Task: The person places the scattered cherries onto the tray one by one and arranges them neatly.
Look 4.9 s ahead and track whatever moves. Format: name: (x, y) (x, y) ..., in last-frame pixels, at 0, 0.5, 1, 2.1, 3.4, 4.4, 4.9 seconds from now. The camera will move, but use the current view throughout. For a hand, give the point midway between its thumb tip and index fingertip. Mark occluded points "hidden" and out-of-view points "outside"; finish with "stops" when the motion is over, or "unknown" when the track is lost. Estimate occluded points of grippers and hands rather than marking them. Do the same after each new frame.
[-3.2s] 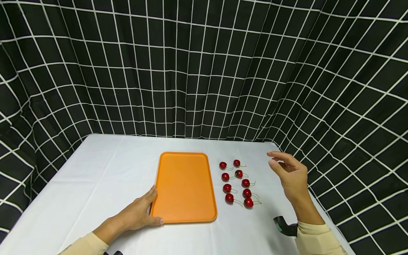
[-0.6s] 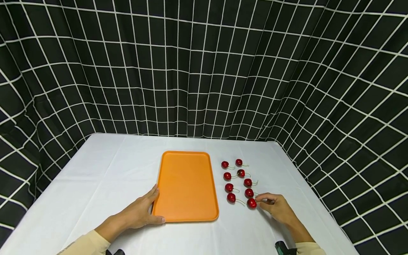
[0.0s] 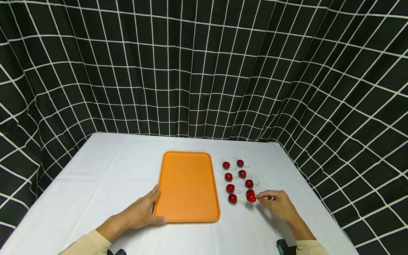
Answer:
red cherry with stem: (251, 198) (233, 171) (212, 157) (184, 148) (171, 155) stops
right hand: (262, 198) (244, 171) (222, 158) (194, 150) (180, 156) (179, 156) (182, 148)

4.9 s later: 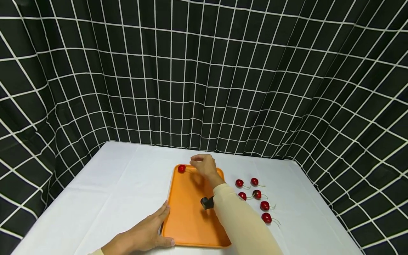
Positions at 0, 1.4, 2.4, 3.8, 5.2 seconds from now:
red cherry with stem: (266, 218) (266, 218) (266, 218) (267, 217) (262, 174)
right hand: (195, 161) (245, 168) (282, 198) (277, 219) (273, 175)

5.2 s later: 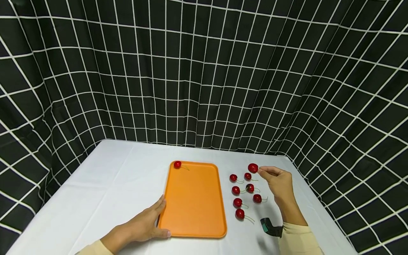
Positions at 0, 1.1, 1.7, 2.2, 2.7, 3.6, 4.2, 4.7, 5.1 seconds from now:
red cherry with stem: (253, 168) (214, 150) (198, 149) (187, 154) (181, 162) (176, 170) stops
right hand: (263, 169) (224, 151) (207, 150) (196, 155) (189, 163) (184, 170) (184, 169) (189, 165) (194, 157)

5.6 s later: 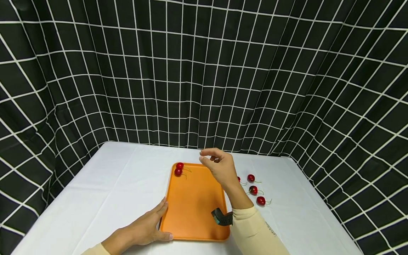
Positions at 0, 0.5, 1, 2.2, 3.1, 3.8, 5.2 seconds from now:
red cherry with stem: (261, 200) (261, 200) (261, 200) (261, 200) (261, 200) (263, 197) (278, 176)
right hand: (204, 156) (231, 158) (265, 164) (278, 185) (268, 200) (272, 198) (287, 177)

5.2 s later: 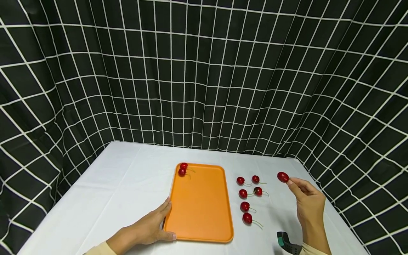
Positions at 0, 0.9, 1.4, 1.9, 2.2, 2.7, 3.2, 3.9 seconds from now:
red cherry with stem: (283, 177) (255, 165) (240, 162) (228, 160) (219, 158) (203, 158) (195, 162) (187, 169)
right hand: (293, 179) (267, 167) (252, 164) (239, 162) (230, 160) (214, 160) (204, 164) (195, 170)

